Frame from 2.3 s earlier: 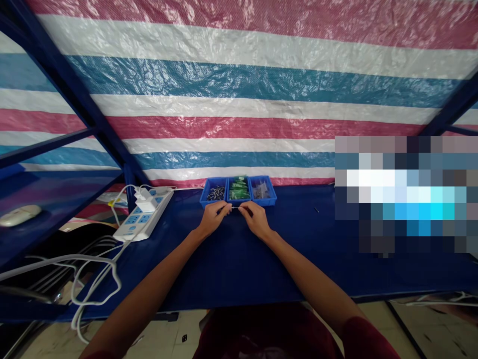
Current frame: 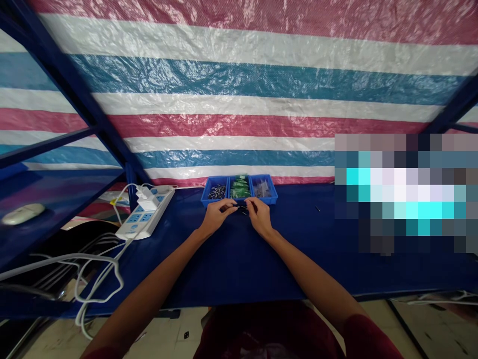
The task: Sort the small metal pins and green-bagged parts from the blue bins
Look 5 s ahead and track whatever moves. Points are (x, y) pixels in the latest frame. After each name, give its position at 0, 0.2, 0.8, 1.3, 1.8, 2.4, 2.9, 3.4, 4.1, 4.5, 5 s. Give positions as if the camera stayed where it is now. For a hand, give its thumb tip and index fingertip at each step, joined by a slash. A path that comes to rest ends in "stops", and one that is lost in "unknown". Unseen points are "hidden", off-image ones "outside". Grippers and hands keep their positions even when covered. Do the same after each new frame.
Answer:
small metal pin: hidden hidden hidden hidden hidden (239, 211) (238, 206) (238, 205) (228, 202) (238, 203) (235, 209)
left hand: (237, 207)/(237, 205) (235, 205)/(233, 203) (235, 204)/(234, 205) (234, 203)/(233, 206) (217, 193)/(217, 192) (235, 211)/(237, 212) (234, 207)/(234, 208) (234, 206)/(234, 205) (230, 200)/(230, 200) (235, 206)/(240, 203) (234, 206)/(236, 203)
right hand: (248, 201)/(243, 203) (244, 204)/(241, 203) (244, 204)/(241, 210) (240, 206)/(238, 211) (245, 205)/(242, 210) (243, 209)/(241, 212) (243, 205)/(241, 206) (243, 204)/(242, 208) (246, 202)/(242, 209) (247, 201)/(243, 208) (239, 210)/(236, 210)

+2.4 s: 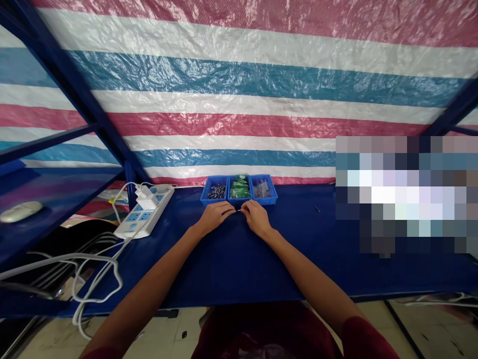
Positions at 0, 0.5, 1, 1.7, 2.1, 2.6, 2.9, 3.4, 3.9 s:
small metal pin: (238, 210) (237, 206) (238, 205) (228, 202) (237, 202) (234, 209) (237, 207) (234, 207) (239, 204)
left hand: (235, 211)/(237, 212) (233, 207)/(234, 208) (233, 205)/(234, 204) (229, 200)/(230, 200) (235, 206)/(240, 203) (234, 206)/(236, 203) (235, 207)/(234, 204) (232, 204)/(233, 203) (236, 207)/(235, 203)
right hand: (242, 209)/(241, 212) (243, 205)/(241, 206) (243, 204)/(241, 208) (246, 202)/(242, 209) (247, 201)/(242, 208) (238, 209)/(236, 210) (241, 206)/(239, 210) (240, 207)/(238, 210) (243, 203)/(242, 209)

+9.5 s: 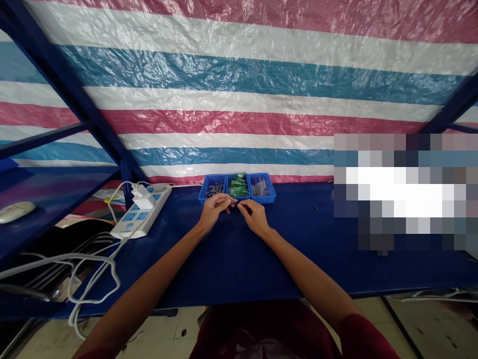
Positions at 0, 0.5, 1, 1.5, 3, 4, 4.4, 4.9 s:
small metal pin: hidden hidden hidden hidden (242, 207) (236, 205) (238, 205) (228, 198)
left hand: (231, 201)/(232, 200) (231, 203)/(235, 202) (231, 203)/(235, 198) (217, 189)/(217, 182) (224, 200)/(229, 200) (234, 207)/(235, 207) (234, 206)/(234, 203) (226, 197)/(230, 196)
right hand: (240, 205)/(237, 208) (242, 203)/(238, 203) (236, 208)/(234, 208) (253, 200)/(251, 204) (246, 209)/(245, 209) (240, 205)/(237, 206) (241, 203)/(239, 209) (245, 200)/(240, 206)

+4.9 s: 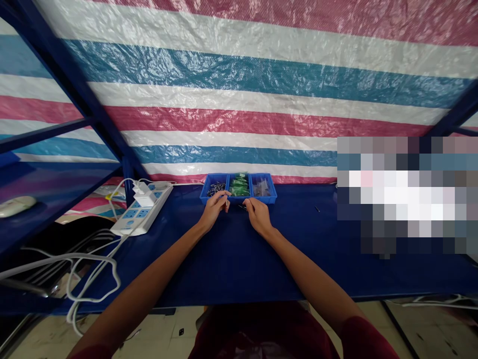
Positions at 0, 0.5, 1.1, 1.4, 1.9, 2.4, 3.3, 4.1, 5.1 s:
small metal pin: (229, 197) (234, 198) (238, 204) (236, 204) (234, 205) (237, 202) (237, 205) (236, 199) (238, 202)
left hand: (227, 196)/(231, 196) (230, 200)/(233, 195) (234, 204)/(234, 200) (232, 202)/(231, 210) (231, 201)/(228, 212) (232, 201)/(234, 201) (236, 204)/(235, 202) (232, 201)/(236, 198) (234, 202)/(235, 195)

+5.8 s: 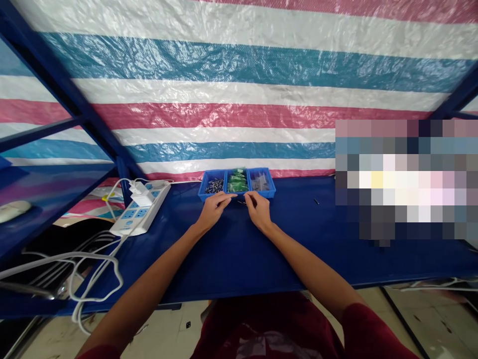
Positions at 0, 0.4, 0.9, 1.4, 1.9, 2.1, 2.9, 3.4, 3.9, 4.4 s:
left hand: (232, 199)/(236, 198) (233, 200)/(236, 191) (233, 199)/(232, 198) (212, 188)/(215, 185) (221, 193)/(225, 192) (227, 200)/(233, 199) (229, 201)/(235, 202) stops
right hand: (247, 196)/(242, 198) (237, 203)/(235, 204) (242, 198)/(240, 202) (247, 201)/(245, 202) (246, 207)/(246, 208) (246, 206)/(246, 208) (246, 204)/(245, 204) (246, 205)/(245, 205) (239, 202)/(237, 203) (240, 200)/(237, 201)

